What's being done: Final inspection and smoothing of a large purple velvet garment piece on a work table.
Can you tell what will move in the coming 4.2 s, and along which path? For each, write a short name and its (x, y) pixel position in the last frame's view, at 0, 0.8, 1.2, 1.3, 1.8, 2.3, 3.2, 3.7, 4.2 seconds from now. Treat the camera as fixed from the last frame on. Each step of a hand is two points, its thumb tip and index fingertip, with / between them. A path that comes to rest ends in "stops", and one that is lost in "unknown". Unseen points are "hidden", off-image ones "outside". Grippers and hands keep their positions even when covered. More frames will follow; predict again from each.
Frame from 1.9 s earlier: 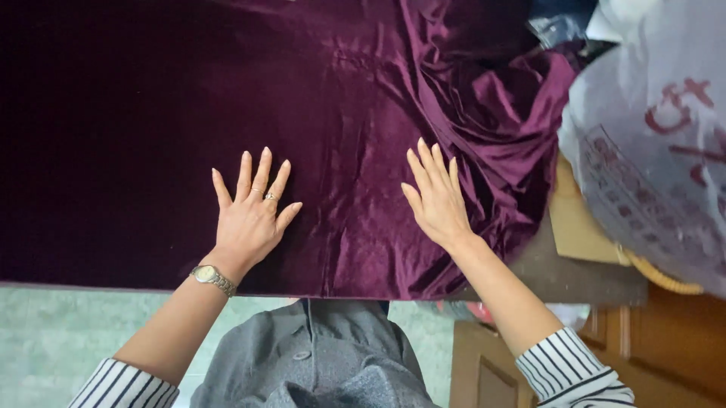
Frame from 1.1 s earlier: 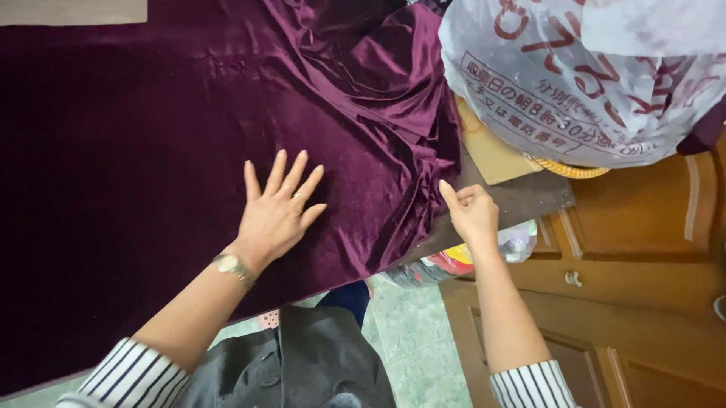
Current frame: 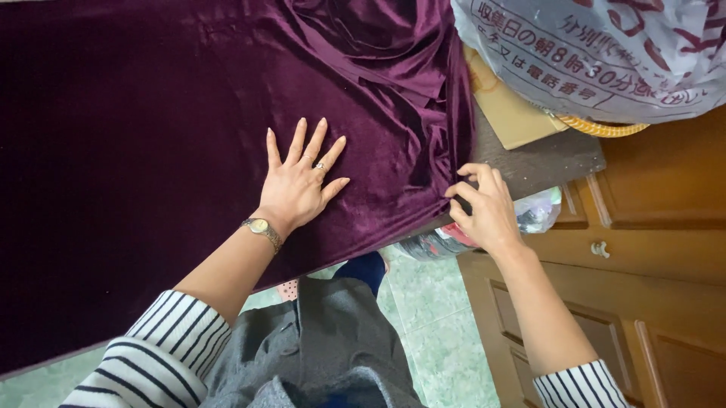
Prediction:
purple velvet garment piece: (198, 125) (193, 129) (185, 139) (182, 137) (169, 161) (179, 120) (190, 119) stops
left hand: (348, 179)/(345, 139) (348, 179)/(345, 139) (322, 236)/(319, 202) (325, 266)/(325, 239) (250, 148)/(247, 131) outside outside outside outside
right hand: (454, 204)/(450, 195) (367, 194)/(367, 160) (371, 198)/(372, 165) (364, 204)/(363, 170) (356, 111)/(352, 88) outside outside outside outside

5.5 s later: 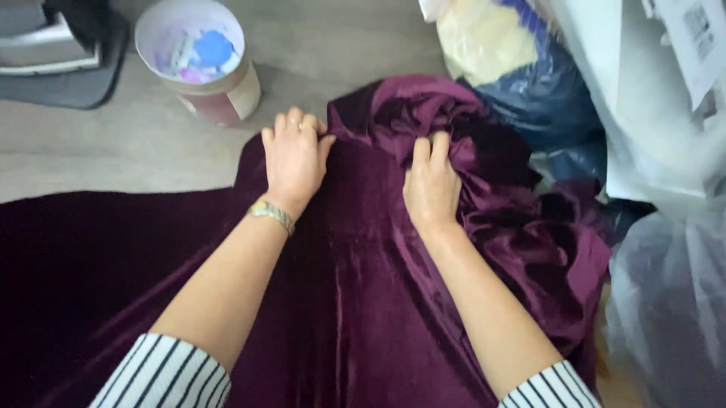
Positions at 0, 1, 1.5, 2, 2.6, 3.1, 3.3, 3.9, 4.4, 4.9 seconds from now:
purple velvet garment piece: (267, 340) (250, 355) outside (225, 400) (223, 391) outside outside (243, 396) outside outside
left hand: (332, 138)/(319, 132) (287, 285)/(280, 252) outside outside outside outside outside outside outside outside
right hand: (416, 167)/(420, 149) (408, 263)/(411, 241) outside outside outside outside outside outside outside outside

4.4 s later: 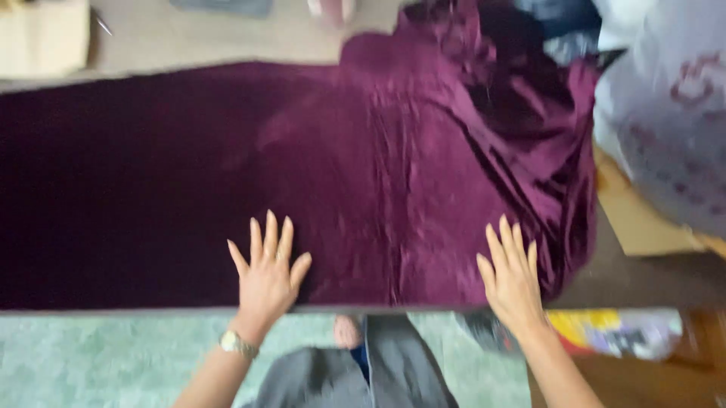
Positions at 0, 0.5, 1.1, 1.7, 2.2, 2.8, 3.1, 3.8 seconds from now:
purple velvet garment piece: (323, 181) (315, 193) (345, 177) (354, 170) (361, 178) (359, 178) (351, 176) (348, 177)
left hand: (310, 258)/(291, 221) (297, 251)/(271, 217) (397, 265)/(391, 226) (429, 286)/(425, 250) (433, 305)/(439, 283) (439, 309)/(446, 275) (422, 310)/(429, 271) (419, 308)/(419, 274)
right hand: (480, 261)/(489, 229) (483, 264)/(493, 231) (502, 262)/(505, 234) (533, 266)/(528, 245) (553, 272)/(551, 271) (508, 290)/(511, 260) (517, 308)/(518, 279) (526, 305)/(526, 280)

